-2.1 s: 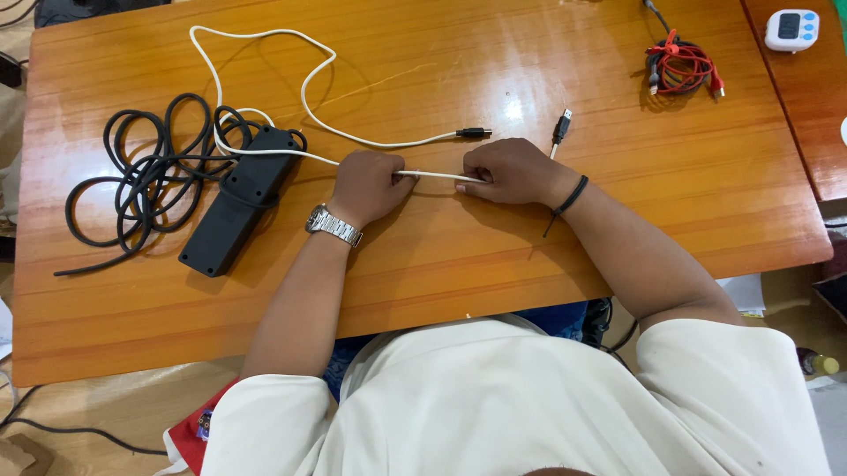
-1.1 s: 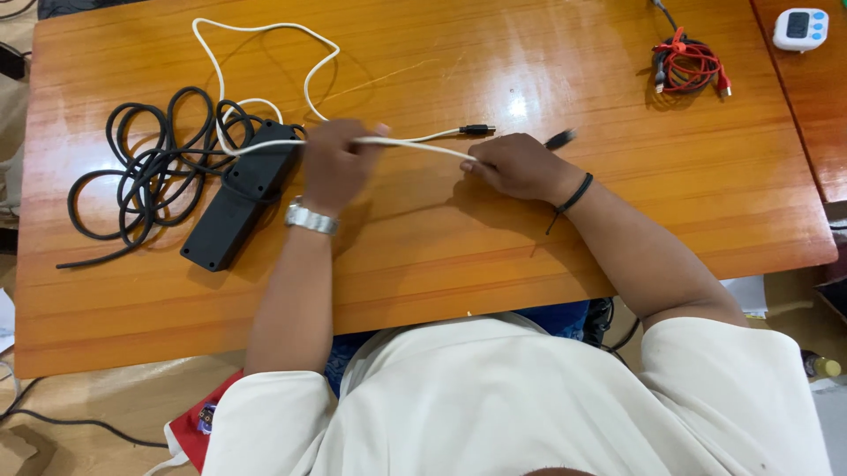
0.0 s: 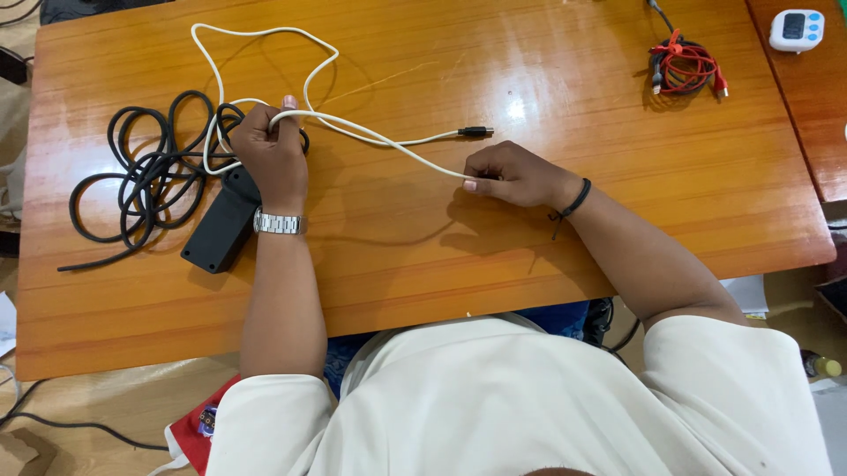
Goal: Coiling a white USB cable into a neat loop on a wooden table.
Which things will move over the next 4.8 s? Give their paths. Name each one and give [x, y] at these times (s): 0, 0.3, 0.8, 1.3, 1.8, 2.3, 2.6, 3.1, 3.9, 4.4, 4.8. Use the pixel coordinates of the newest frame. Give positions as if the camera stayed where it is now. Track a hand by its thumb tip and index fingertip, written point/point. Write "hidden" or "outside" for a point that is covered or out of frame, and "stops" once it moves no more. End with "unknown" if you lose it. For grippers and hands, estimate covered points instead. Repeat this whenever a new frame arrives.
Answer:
left hand: [290, 97]/[295, 130] [289, 96]/[294, 129] [314, 102]/[304, 138] [335, 110]/[322, 141] [353, 118]/[340, 140] [371, 131]/[352, 151] [371, 129]/[353, 148] [369, 130]/[359, 114] [375, 130]/[360, 138] [378, 165]/[359, 170] [376, 161]/[381, 149]
right hand: [463, 185]/[475, 190] [466, 170]/[484, 182] [476, 148]/[496, 161] [479, 160]/[503, 171] [495, 160]/[516, 171] stops

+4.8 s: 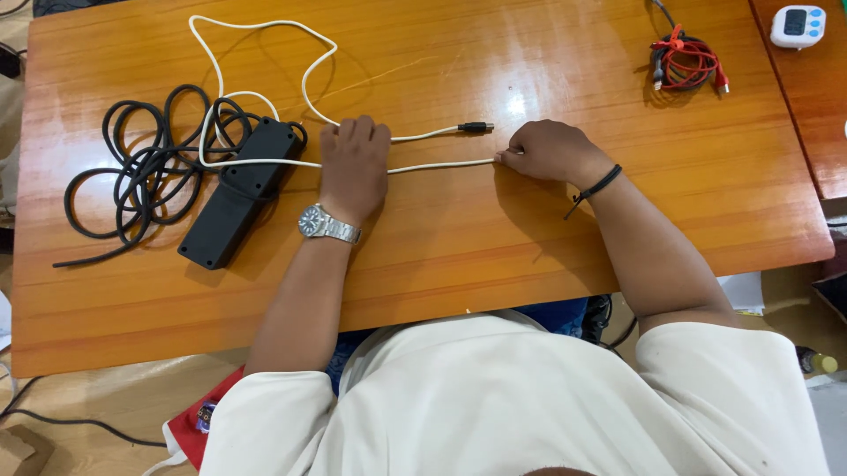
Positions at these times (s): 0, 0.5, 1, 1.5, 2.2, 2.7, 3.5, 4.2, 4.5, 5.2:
left hand: [375, 158]/[380, 145] [385, 163]/[388, 166] [389, 161]/[388, 167] [390, 163]/[388, 167] [389, 165]/[388, 167] [416, 176]/[419, 159] [469, 221]/[466, 167] [464, 218]/[474, 180] [465, 218]/[475, 177] [445, 189]/[443, 170]

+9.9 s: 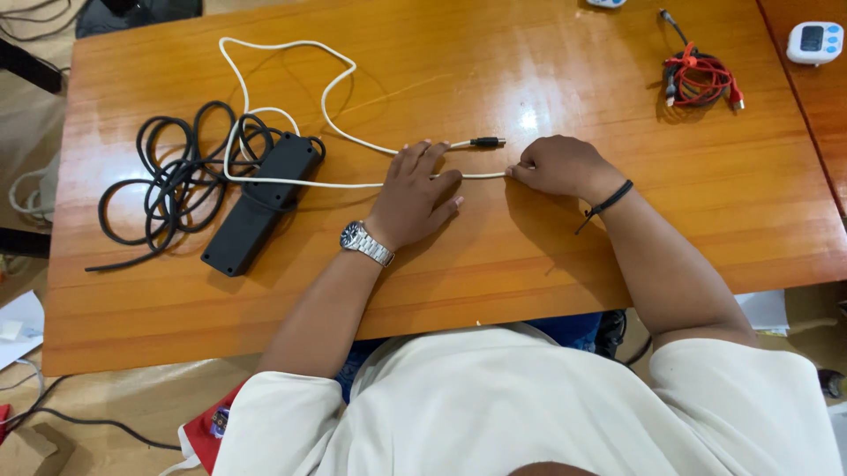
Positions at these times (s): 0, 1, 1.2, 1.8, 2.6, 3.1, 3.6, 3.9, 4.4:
left hand: [459, 203]/[455, 182] [472, 226]/[478, 178] [472, 221]/[479, 180] [462, 209]/[458, 201] [460, 211]/[459, 202] [457, 208]/[459, 200] [450, 201]/[456, 191] stops
right hand: [510, 174]/[530, 178] [506, 178]/[528, 183] [495, 183]/[510, 186] [474, 206]/[474, 201] [472, 207]/[474, 203] [473, 203]/[473, 202] [473, 195]/[483, 198] [471, 192]/[481, 200] [466, 194]/[475, 206]

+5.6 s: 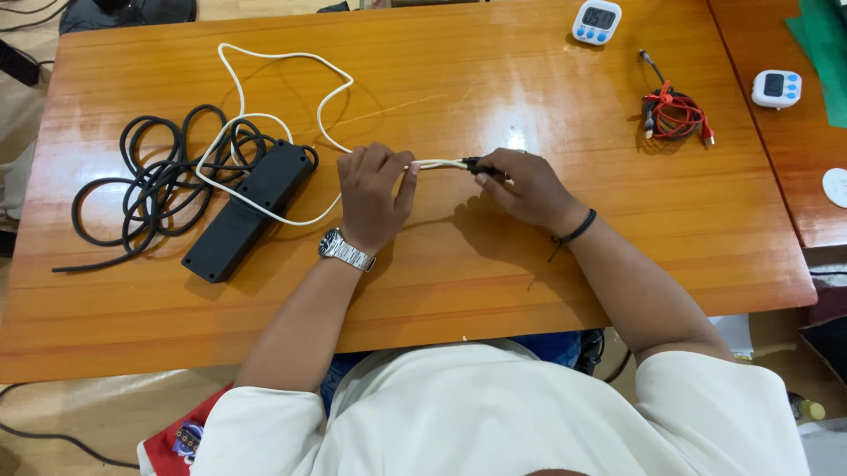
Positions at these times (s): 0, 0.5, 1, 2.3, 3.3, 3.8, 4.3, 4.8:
left hand: [416, 165]/[413, 164] [457, 213]/[451, 214] [457, 218]/[453, 214] [453, 206]/[458, 199] [457, 206]/[456, 204] [457, 206]/[456, 205] [454, 206]/[458, 199] [451, 200]/[454, 194]
right hand: [478, 179]/[479, 172] [505, 146]/[507, 148] [468, 190]/[467, 193] [468, 195]/[461, 175] [467, 196]/[461, 186] [468, 195]/[461, 186] [477, 189]/[476, 168] [519, 152]/[555, 110]

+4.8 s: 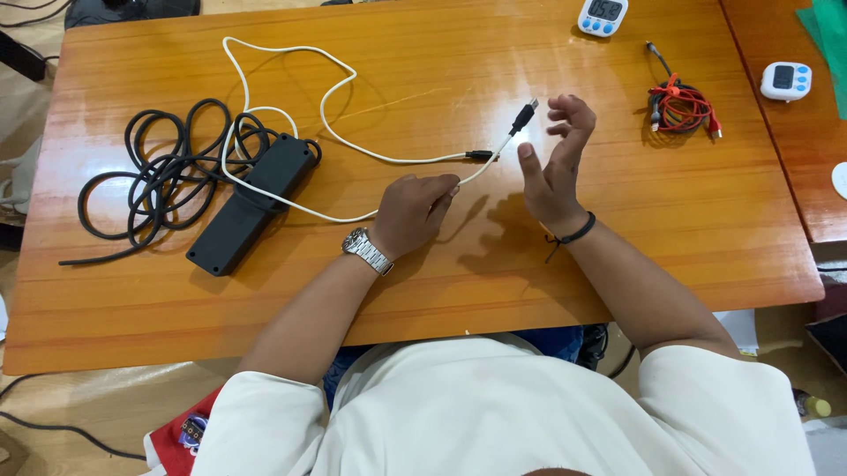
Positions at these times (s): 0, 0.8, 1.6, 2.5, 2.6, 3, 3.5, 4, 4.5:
white USB cable: [324, 123] [324, 122] [324, 122] [318, 107] [319, 110] [318, 120] stops
left hand: [453, 192]/[456, 187] [460, 196]/[455, 195] [404, 162]/[399, 167] [366, 131]/[369, 122] [372, 133]/[374, 122] [459, 201]/[464, 176] [462, 193]/[440, 204] [461, 203]/[439, 211] [460, 206]/[448, 197]
right hand: [522, 144]/[560, 101] [473, 183]/[482, 182] [496, 154]/[511, 159] [475, 180]/[480, 194] [479, 177]/[484, 194] [473, 186]/[479, 213] [471, 190]/[485, 212] [467, 201]/[478, 224] [470, 204]/[477, 227]

